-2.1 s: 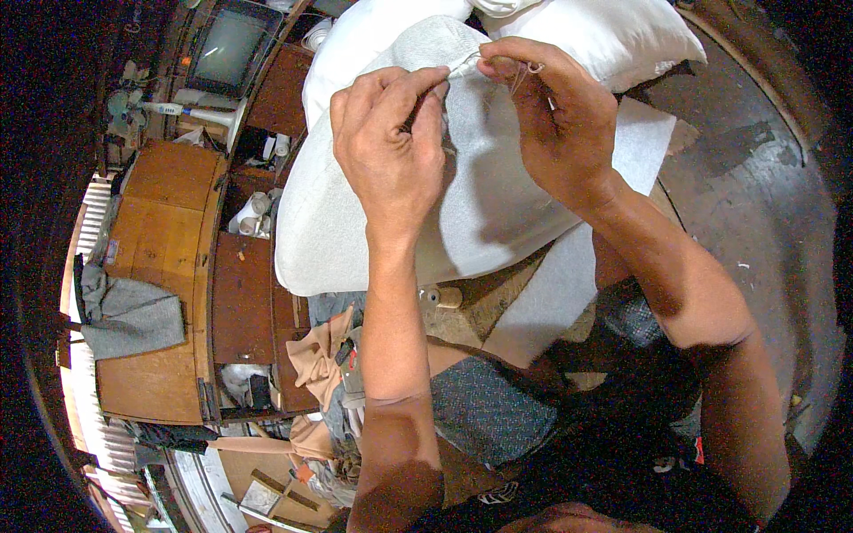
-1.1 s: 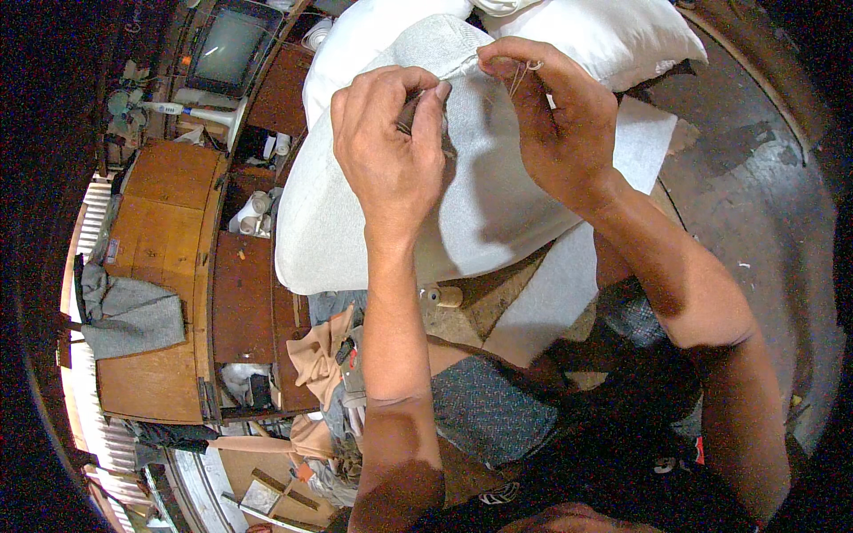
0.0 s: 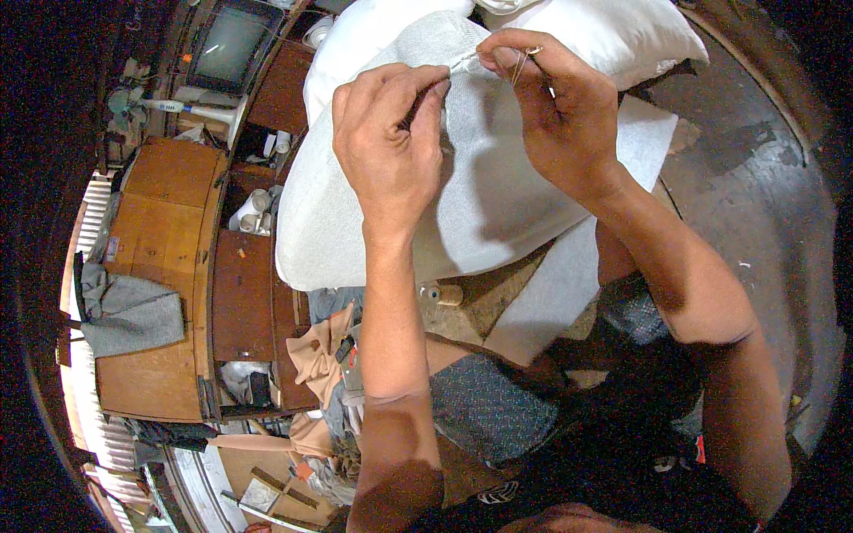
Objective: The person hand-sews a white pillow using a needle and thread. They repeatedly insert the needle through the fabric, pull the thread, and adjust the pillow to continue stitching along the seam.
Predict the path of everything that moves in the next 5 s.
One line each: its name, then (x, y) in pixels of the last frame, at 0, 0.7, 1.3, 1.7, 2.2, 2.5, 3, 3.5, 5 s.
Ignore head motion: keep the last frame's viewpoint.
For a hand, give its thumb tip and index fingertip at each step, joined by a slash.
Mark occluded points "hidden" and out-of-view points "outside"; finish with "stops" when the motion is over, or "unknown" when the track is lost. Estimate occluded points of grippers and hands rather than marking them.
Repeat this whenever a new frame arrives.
off-white fabric cushion: (426, 168) (426, 170) (428, 169) (428, 169) (431, 169) (431, 168) (426, 169) (412, 183) (424, 153)
sewing needle with white thread: (472, 55) (474, 56) (472, 56) (470, 56) (474, 55) (472, 55) (483, 53) (480, 52) (768, 380)
left hand: (440, 87)/(441, 72) (438, 90)/(437, 74) (440, 88)/(440, 73) (439, 90)/(440, 74) (439, 89)/(439, 74) (441, 91)/(440, 75) (437, 88)/(427, 71) (438, 89)/(422, 62) (453, 55)/(436, 35)
right hand: (507, 53)/(491, 52) (516, 55)/(494, 56) (504, 63)/(493, 55) (508, 60)/(490, 51) (512, 44)/(492, 41) (511, 41)/(488, 43) (519, 31)/(498, 42) (563, 38)/(551, 14) (785, 364)/(783, 365)

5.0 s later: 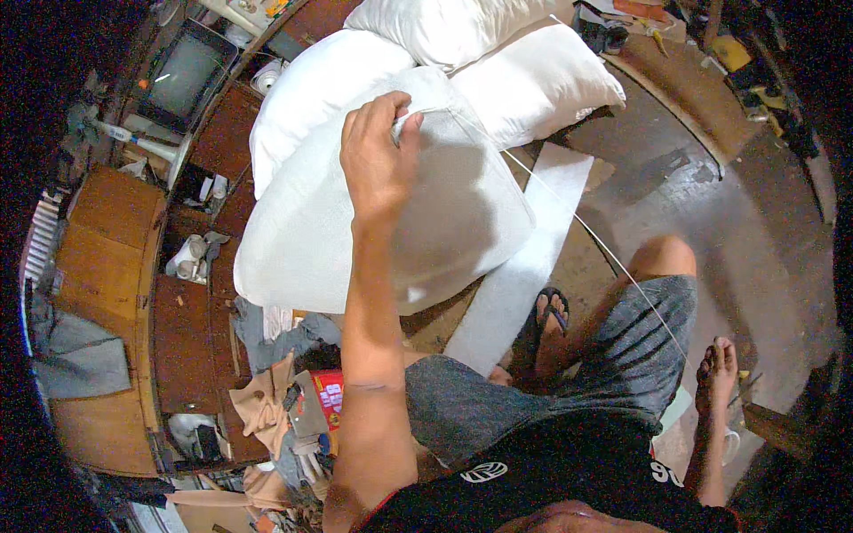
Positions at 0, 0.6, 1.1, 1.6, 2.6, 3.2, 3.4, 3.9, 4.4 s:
off-white fabric cushion: (386, 203) (401, 213) (404, 216) (394, 217) stops
sewing needle with white thread: (706, 357) (575, 230) (525, 148) (487, 147) stops
left hand: (415, 119)/(404, 101) (423, 164)/(422, 152) (467, 163)/(453, 157) (459, 170)/(453, 168) (460, 168)/(452, 167) (462, 166)/(452, 167) (462, 168)/(454, 167) stops
right hand: (720, 341)/(718, 342) (583, 235)/(570, 214) (550, 146)/(531, 139) (530, 147)/(513, 140) (520, 160)/(507, 147) (518, 159)/(507, 149) (520, 151)/(500, 148) (515, 146)/(502, 143) (515, 142)/(498, 141)

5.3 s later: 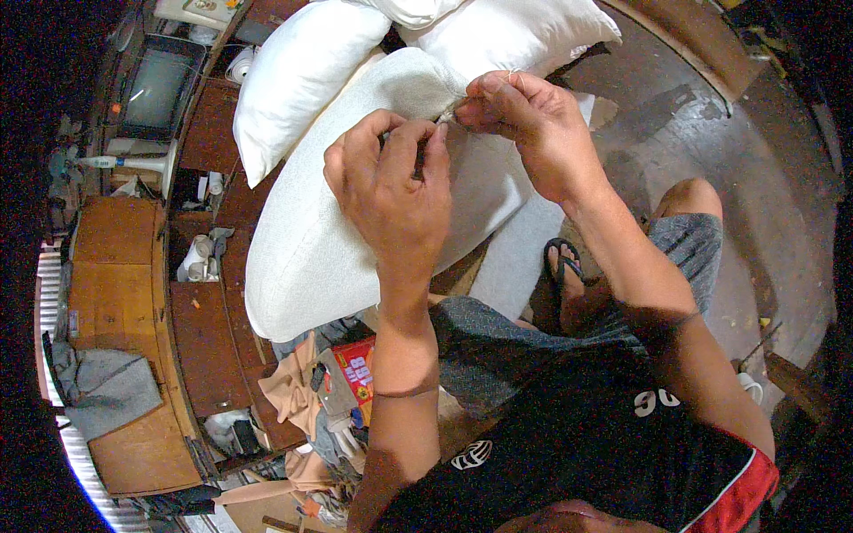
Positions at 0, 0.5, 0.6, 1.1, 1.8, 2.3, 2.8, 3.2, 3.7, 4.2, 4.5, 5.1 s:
off-white fabric cushion: (378, 197) (378, 197) (378, 198) (373, 194) (371, 189) (377, 172) (384, 168) (406, 181) (402, 184) (395, 187) stops
sewing needle with white thread: (458, 103) (454, 103) (449, 105) (415, 128) (594, 238) (653, 296) (703, 269) (559, 127) (452, 104) (437, 109) stops
left hand: (437, 135)/(428, 132) (432, 134)/(420, 128) (431, 136)/(419, 130) (413, 139)/(398, 144) (411, 127)/(399, 105) (387, 104)/(381, 98) (381, 102)/(372, 95) (407, 132)/(395, 129) (411, 141)/(398, 139) (410, 144)/(399, 144) unknown
right hand: (485, 83)/(467, 94) (488, 75)/(466, 92) (480, 81)/(458, 99) (467, 143)/(443, 118) (593, 263)/(582, 261) (655, 299)/(655, 303) (707, 270)/(705, 266) (575, 141)/(557, 116) (481, 115)/(461, 104) (464, 136)/(464, 113) stops

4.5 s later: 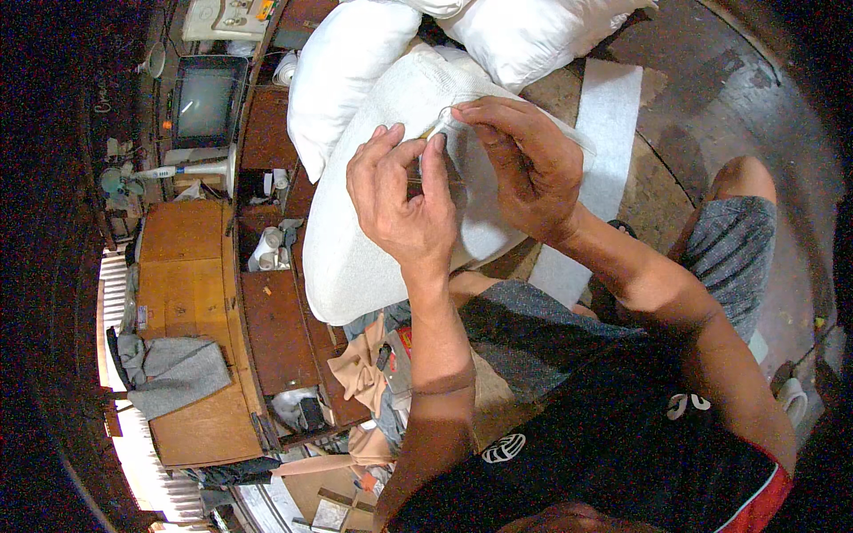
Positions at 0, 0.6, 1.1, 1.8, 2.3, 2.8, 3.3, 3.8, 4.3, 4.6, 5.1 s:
off-white fabric cushion: (422, 187) (423, 186) (421, 188) (419, 188) (419, 189) (419, 191) (418, 189) (419, 188) (424, 179) (425, 166) (421, 167)
sewing needle with white thread: (449, 109) (448, 109) (447, 110) (451, 106) (463, 99) (447, 103) (440, 106) (385, 203) (547, 352) (575, 347) (584, 331)
right hand: (479, 136)/(472, 113) (478, 139)/(469, 113) (480, 143)/(465, 115) (486, 107)/(472, 98) (488, 85)/(467, 89) (471, 78)/(454, 90) (467, 73)/(452, 80) (426, 201)/(398, 185) (559, 356)/(546, 355) (583, 354)/(577, 355) (590, 334)/(585, 331)

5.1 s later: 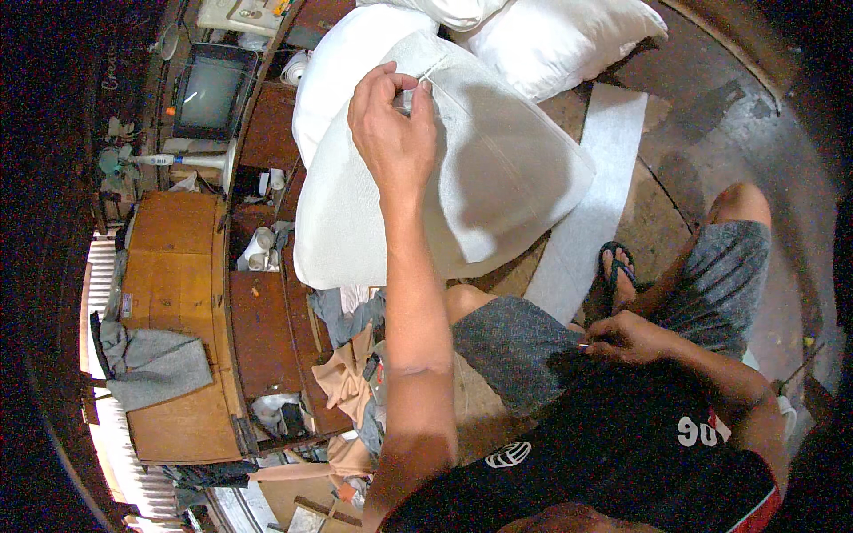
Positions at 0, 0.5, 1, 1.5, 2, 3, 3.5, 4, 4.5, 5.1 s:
off-white fabric cushion: (435, 169) (438, 179) (441, 185) stops
sewing needle with white thread: (584, 345) (530, 159) (492, 96) (482, 103) (478, 105) (478, 108) (475, 113) (472, 114) (477, 108) (474, 107)
left hand: (424, 86)/(411, 87) (451, 119)/(437, 114) (463, 128)/(450, 123) (460, 131)/(448, 129) stops
right hand: (589, 347)/(584, 345) (562, 172)/(537, 148) (522, 99)/(507, 89) (504, 119)/(496, 102) (499, 129)/(494, 107) (502, 122)/(494, 104) stops

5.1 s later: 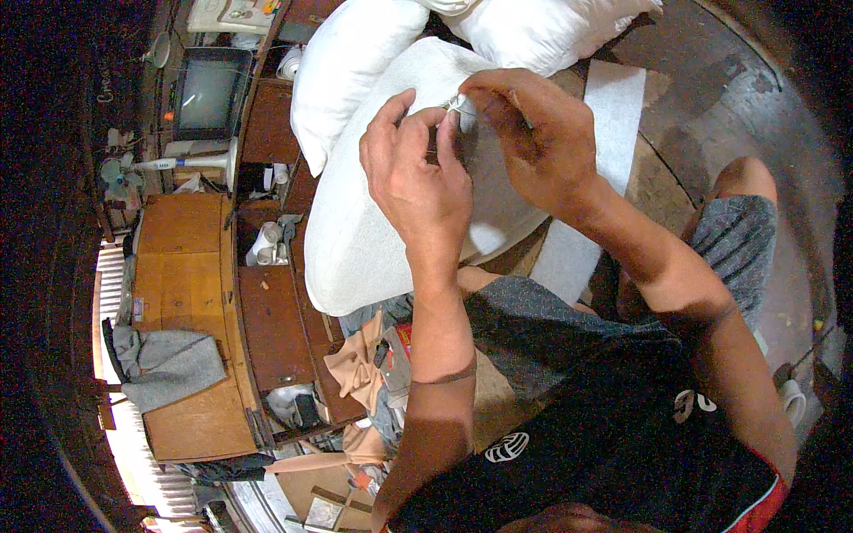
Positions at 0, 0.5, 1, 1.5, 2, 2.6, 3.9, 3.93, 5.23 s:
sewing needle with white thread: (457, 93) (455, 95) (460, 96) (460, 93) (455, 92) (459, 89) (450, 93) (447, 98) (396, 429)
left hand: (449, 120)/(440, 117) (445, 124)/(438, 119) (446, 122)/(438, 118) (447, 122)/(438, 118) (444, 122)/(433, 119) (445, 124)/(435, 117) (424, 126)/(419, 123) (417, 128)/(414, 125) (461, 149)/(429, 125)
right hand: (485, 112)/(471, 89) (492, 118)/(473, 95) (485, 109)/(475, 93) (485, 99)/(476, 86) (480, 93)/(469, 82) (479, 78)/(468, 76) (473, 69)/(461, 75) (474, 68)/(462, 73) (451, 444)/(393, 425)

